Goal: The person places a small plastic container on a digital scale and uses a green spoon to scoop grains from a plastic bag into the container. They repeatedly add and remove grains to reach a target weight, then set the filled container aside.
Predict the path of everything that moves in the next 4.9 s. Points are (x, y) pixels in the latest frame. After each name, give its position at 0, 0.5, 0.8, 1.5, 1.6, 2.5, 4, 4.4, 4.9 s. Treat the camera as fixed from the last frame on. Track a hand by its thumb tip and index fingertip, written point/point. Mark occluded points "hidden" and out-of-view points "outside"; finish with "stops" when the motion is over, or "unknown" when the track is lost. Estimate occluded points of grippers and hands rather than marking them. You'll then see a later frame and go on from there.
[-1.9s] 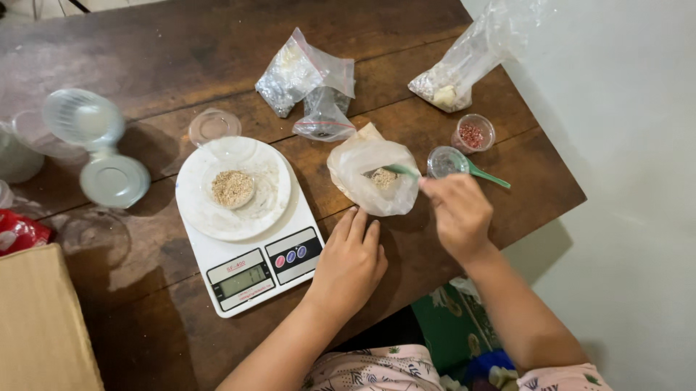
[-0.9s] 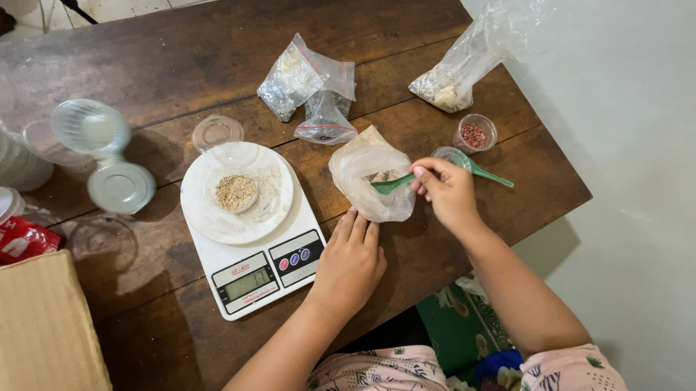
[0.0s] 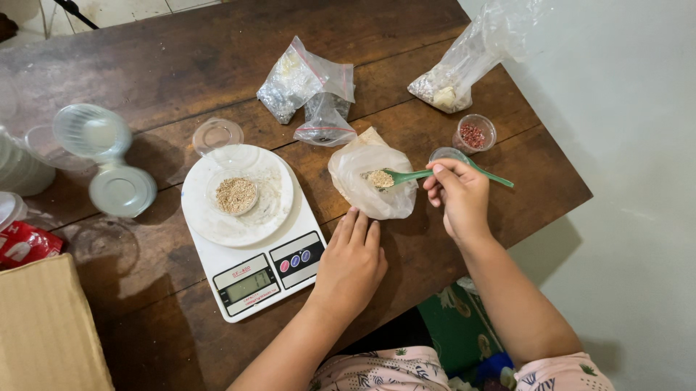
green plastic spoon: (407, 176) (417, 179) (402, 173) (256, 167) (256, 173) (226, 181) (215, 197) (227, 195) (223, 196)
left hand: (380, 249)/(375, 222) (376, 241)/(377, 225) (249, 230)/(255, 210) (192, 212)/(187, 186) (191, 212)/(189, 186) (194, 212)/(193, 190) (200, 206)/(196, 190) stops
right hand: (436, 167)/(428, 164) (449, 171)/(441, 169) (437, 160)/(429, 159) (292, 144)/(286, 145) (291, 150)/(285, 151) (262, 186)/(246, 195) (253, 204)/(237, 213) (265, 203)/(250, 210) (267, 193)/(244, 206)

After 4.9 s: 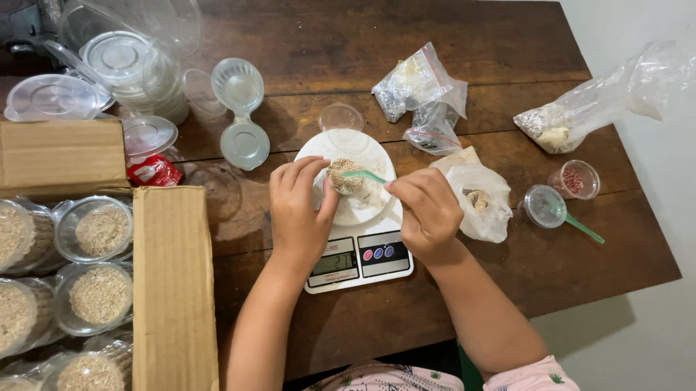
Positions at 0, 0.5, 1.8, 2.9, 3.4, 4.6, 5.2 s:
green plastic spoon: (368, 175) (364, 171) (517, 198) (495, 206) (495, 210) (494, 210) (488, 216)
left hand: (325, 180)/(328, 163) (321, 179)/(330, 161) (475, 244)/(495, 229) (466, 260)/(464, 263) (462, 263)/(465, 254) (463, 267)/(469, 245) (465, 267)/(473, 245)
right hand: (410, 183)/(383, 190) (403, 177)/(378, 184) (516, 216)/(515, 213) (501, 229)/(497, 226) (504, 237)/(503, 238) (521, 221)/(517, 216) (504, 215)/(499, 212)

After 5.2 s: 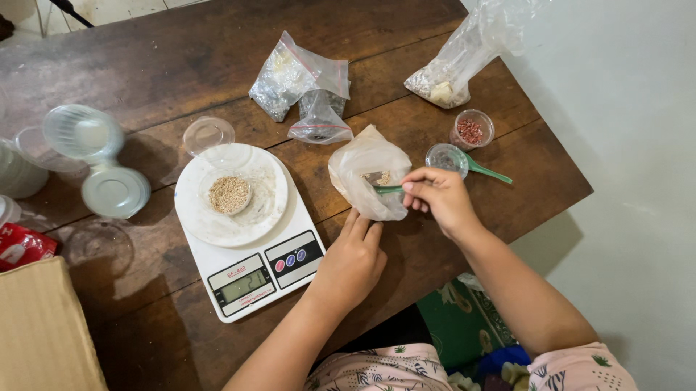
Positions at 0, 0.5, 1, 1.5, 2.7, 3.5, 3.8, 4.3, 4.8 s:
green plastic spoon: (391, 189) (403, 181) (395, 177) (389, 194) (421, 191) (259, 170) (248, 180) (238, 179) (216, 180)
left hand: (377, 246)/(380, 223) (376, 246)/(379, 223) (376, 245)/(377, 219) (369, 248)/(363, 211) (301, 234)/(311, 209) (188, 231)/(170, 189) (194, 228)/(177, 187) (196, 228)/(179, 186) (230, 222)/(181, 180)
right hand: (405, 184)/(401, 182) (428, 178)/(424, 174) (411, 179)/(407, 173) (402, 193)/(399, 191) (455, 187)/(450, 182) (287, 157)/(283, 152) (274, 172)/(268, 169) (267, 176)/(259, 178) (254, 187)/(244, 195)

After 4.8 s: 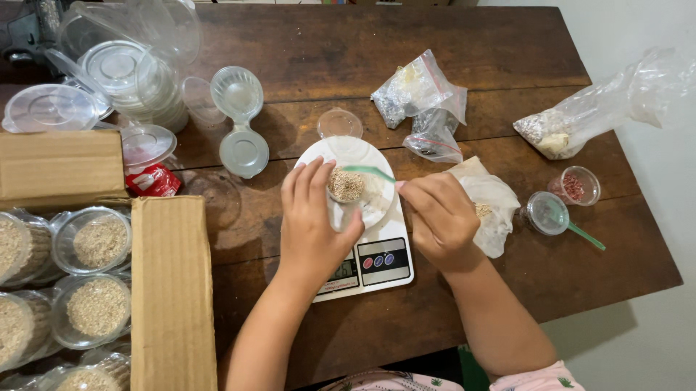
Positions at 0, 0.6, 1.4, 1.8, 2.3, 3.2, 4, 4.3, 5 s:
green plastic spoon: (374, 171) (368, 180) (428, 155) (581, 226) (557, 217) (517, 201) (519, 215) (510, 226) (498, 222)
left hand: (350, 210)/(332, 161) (349, 205)/(328, 161) (355, 210)/(326, 163) (399, 231)/(406, 213) (488, 241)/(460, 201) (499, 254)/(464, 207) (493, 258)/(459, 211) (494, 262)/(461, 216) (493, 260)/(470, 206)
right hand: (407, 187)/(395, 191) (407, 193)/(392, 198) (469, 184)/(457, 179) (621, 251)/(620, 245) (521, 222)/(520, 222) (528, 206)/(519, 208) (541, 230)/(536, 227) (535, 233)/(532, 233) (523, 229)/(519, 225)

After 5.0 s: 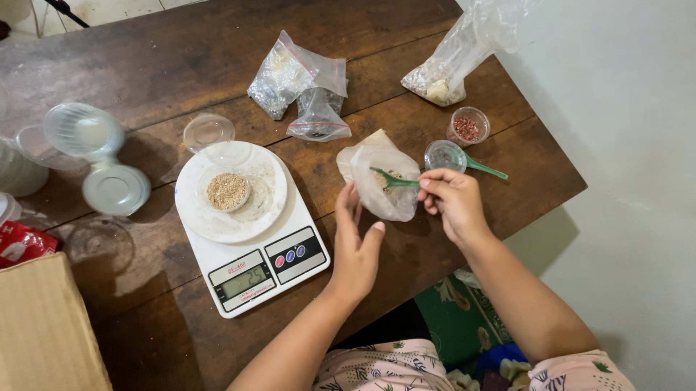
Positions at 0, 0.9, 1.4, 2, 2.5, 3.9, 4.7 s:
green plastic spoon: (399, 181) (406, 179) (412, 182) (426, 184) (273, 171) (238, 177) (219, 176)
left hand: (382, 223)/(353, 177) (384, 219)/(357, 177) (383, 218)/(356, 176) (239, 232)/(199, 196) (188, 226)/(154, 192) (199, 223)/(180, 190) (199, 225)/(184, 190)
right hand: (422, 182)/(419, 178) (426, 180)/(422, 176) (438, 182)/(434, 178) (462, 184)/(457, 178) (307, 163)/(304, 157) (268, 165)/(261, 162) (251, 186)/(240, 186)

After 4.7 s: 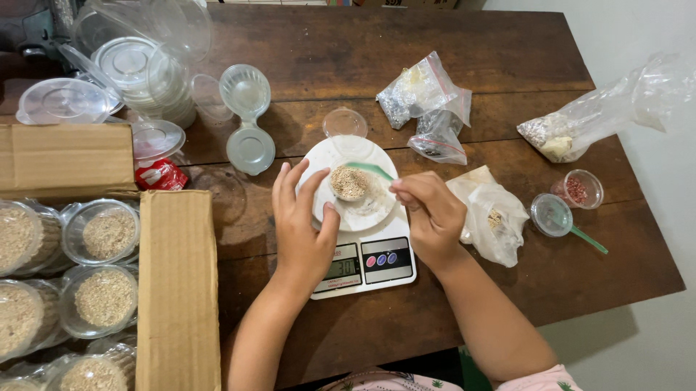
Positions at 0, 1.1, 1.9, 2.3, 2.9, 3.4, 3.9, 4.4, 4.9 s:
green plastic spoon: (375, 169) (362, 180) (371, 182) (368, 179) (363, 182) (555, 176) (537, 227) (527, 216) (501, 210)
left hand: (324, 206)/(325, 171) (329, 206)/(329, 171) (329, 208)/(329, 171) (330, 209)/(329, 172) (329, 207)/(328, 171) (325, 211)/(333, 177) (472, 260)/(476, 211) (485, 272)/(474, 218) (483, 263)/(462, 214)
right hand: (403, 188)/(390, 184) (391, 197)/(377, 199) (401, 199)/(387, 203) (397, 197)/(382, 200) (395, 201)/(381, 202) (608, 225)/(593, 210) (547, 249)/(545, 244) (540, 230)/(523, 219) (508, 234)/(501, 228)

